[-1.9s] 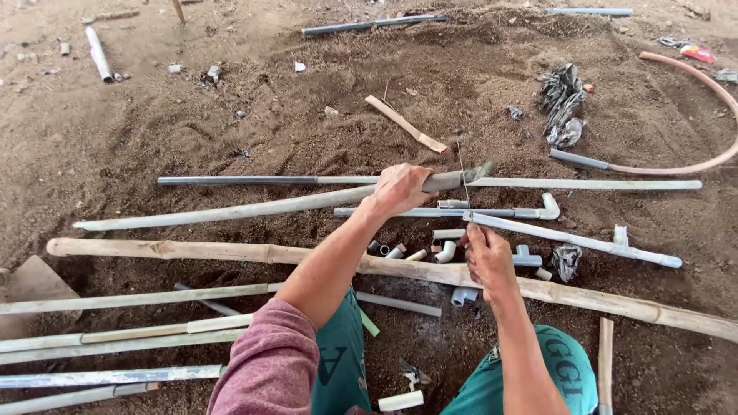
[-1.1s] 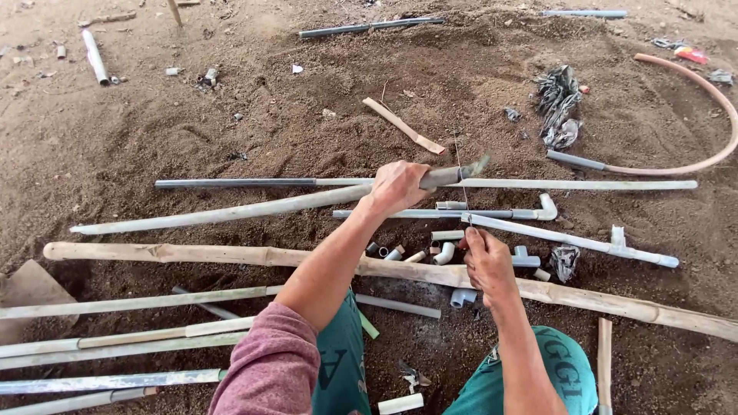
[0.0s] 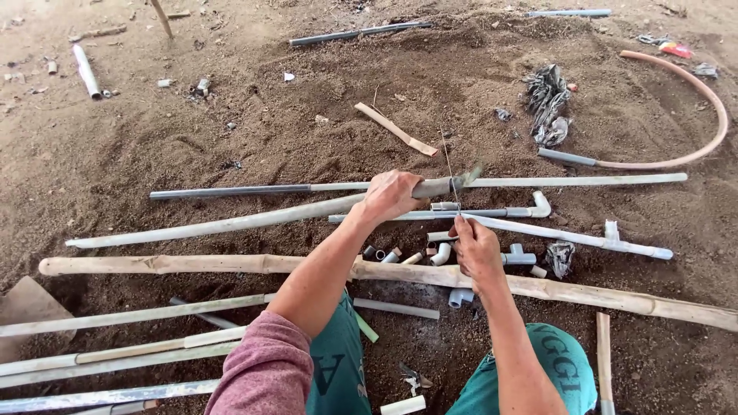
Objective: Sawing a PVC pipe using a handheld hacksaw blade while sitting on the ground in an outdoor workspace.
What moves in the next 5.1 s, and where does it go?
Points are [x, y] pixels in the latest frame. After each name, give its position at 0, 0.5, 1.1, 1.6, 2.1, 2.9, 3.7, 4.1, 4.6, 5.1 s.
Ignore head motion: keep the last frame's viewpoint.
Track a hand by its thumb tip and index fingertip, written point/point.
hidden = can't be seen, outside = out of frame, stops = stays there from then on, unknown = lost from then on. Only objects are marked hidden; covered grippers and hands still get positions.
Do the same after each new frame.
long weathered gray PVC pipe with a jagged end: [278, 216] [276, 213] [271, 214] [271, 218] [271, 216] [269, 212] [267, 208] [268, 211] [270, 209] [264, 202]
left hand: [422, 198]/[416, 196] [426, 190]/[417, 190] [424, 192]/[414, 193] [425, 207]/[414, 202] [424, 194]/[415, 194] [423, 191]/[417, 184] [420, 186]/[410, 183] [420, 193]/[410, 185] [420, 192]/[409, 183] [414, 169]/[408, 172]

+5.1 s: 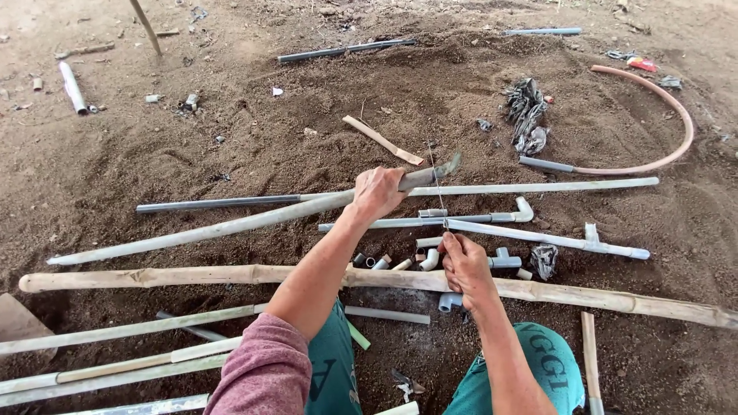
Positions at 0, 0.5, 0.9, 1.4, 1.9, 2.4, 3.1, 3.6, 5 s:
long weathered gray PVC pipe with a jagged end: [259, 220] [264, 223] [265, 224] [266, 230] [271, 230] [272, 228] [267, 231] [267, 234] [266, 228]
left hand: [406, 185]/[400, 188] [414, 202]/[403, 196] [417, 204]/[404, 198] [417, 206]/[409, 204] [417, 209]/[409, 203] [415, 205]/[409, 204] [417, 203]/[409, 204] [421, 213]/[413, 211] [418, 203]/[406, 202]

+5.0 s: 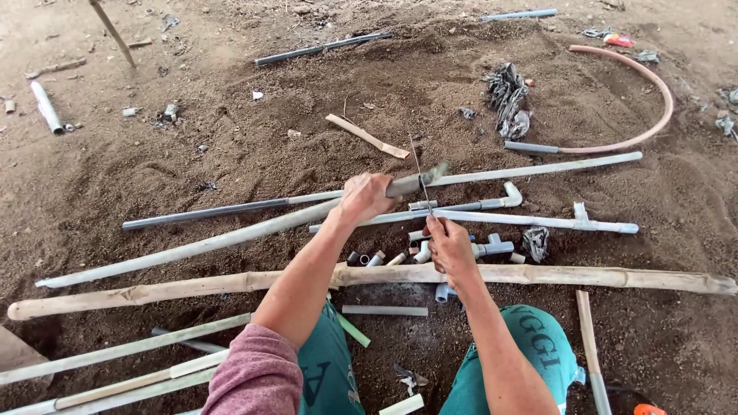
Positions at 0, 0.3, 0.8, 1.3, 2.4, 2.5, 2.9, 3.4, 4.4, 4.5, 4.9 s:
right hand: [431, 218]/[423, 236] [430, 213]/[423, 232] [430, 216]/[423, 234] [431, 219]/[423, 238] [429, 217]/[421, 235] [429, 216]/[422, 234] [430, 216]/[423, 234] [428, 219]/[421, 238] [436, 235]/[429, 252] stops

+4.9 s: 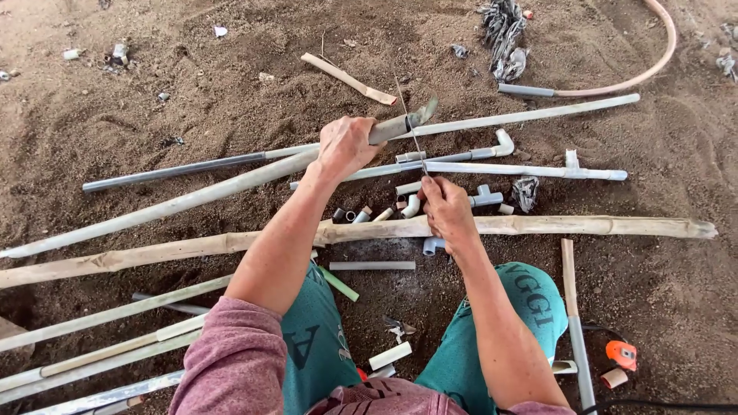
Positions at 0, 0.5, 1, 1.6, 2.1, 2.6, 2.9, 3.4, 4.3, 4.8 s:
long weathered gray PVC pipe with a jagged end: [225, 188] [224, 188] [223, 187] [229, 195] [226, 190] [226, 191] [225, 188] [227, 188] [230, 195] [238, 201]
left hand: [375, 139]/[373, 139] [373, 139]/[370, 135] [374, 134]/[367, 131] [384, 153]/[376, 152] [380, 144]/[373, 147] [377, 148]/[372, 143] [377, 146]/[370, 140] [379, 149]/[370, 142] [386, 152]/[376, 141] [393, 164]/[386, 156]
right hand: [427, 178]/[419, 198] [426, 176]/[418, 196] [424, 175]/[418, 194] [422, 167]/[416, 184] [423, 175]/[416, 187] [423, 169]/[415, 181] [421, 173]/[413, 187] [423, 170]/[415, 183] [422, 174]/[415, 187] [426, 181]/[430, 185]

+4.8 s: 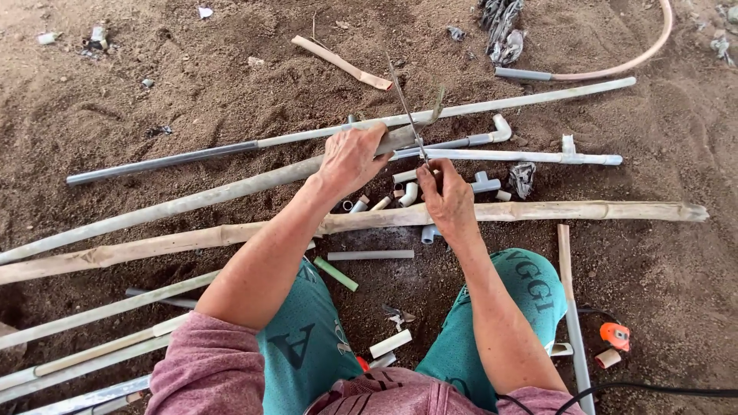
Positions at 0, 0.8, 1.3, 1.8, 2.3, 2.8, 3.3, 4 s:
long weathered gray PVC pipe with a jagged end: [224, 193] [221, 189] [217, 188] [216, 188] [218, 183] [227, 181] [232, 180] [233, 178]
left hand: [385, 151]/[377, 142] [384, 146]/[378, 137] [380, 145]/[373, 137] [379, 147]/[373, 139] [373, 137]/[367, 136] [374, 139]/[368, 133] [371, 137]/[368, 131] [375, 129]/[372, 130]
right hand: [420, 169]/[423, 172] [421, 162]/[415, 175] [415, 160]/[407, 171] [414, 156]/[405, 169] [417, 163]/[406, 176] [415, 162]/[406, 176] [416, 159]/[407, 174] [419, 168]/[409, 183]

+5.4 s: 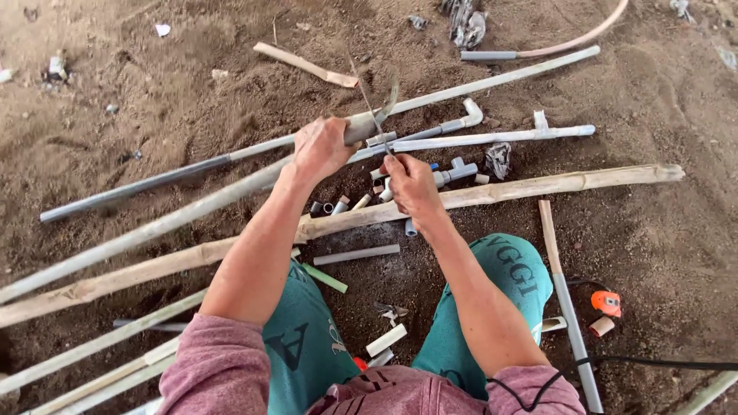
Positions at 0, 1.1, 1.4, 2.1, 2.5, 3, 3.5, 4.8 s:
left hand: [352, 145]/[347, 134] [345, 130]/[339, 125] [350, 139]/[345, 133] [347, 133]/[342, 125] [348, 134]/[342, 125] [355, 142]/[343, 141] [347, 134]/[343, 130] [348, 139]/[344, 128]

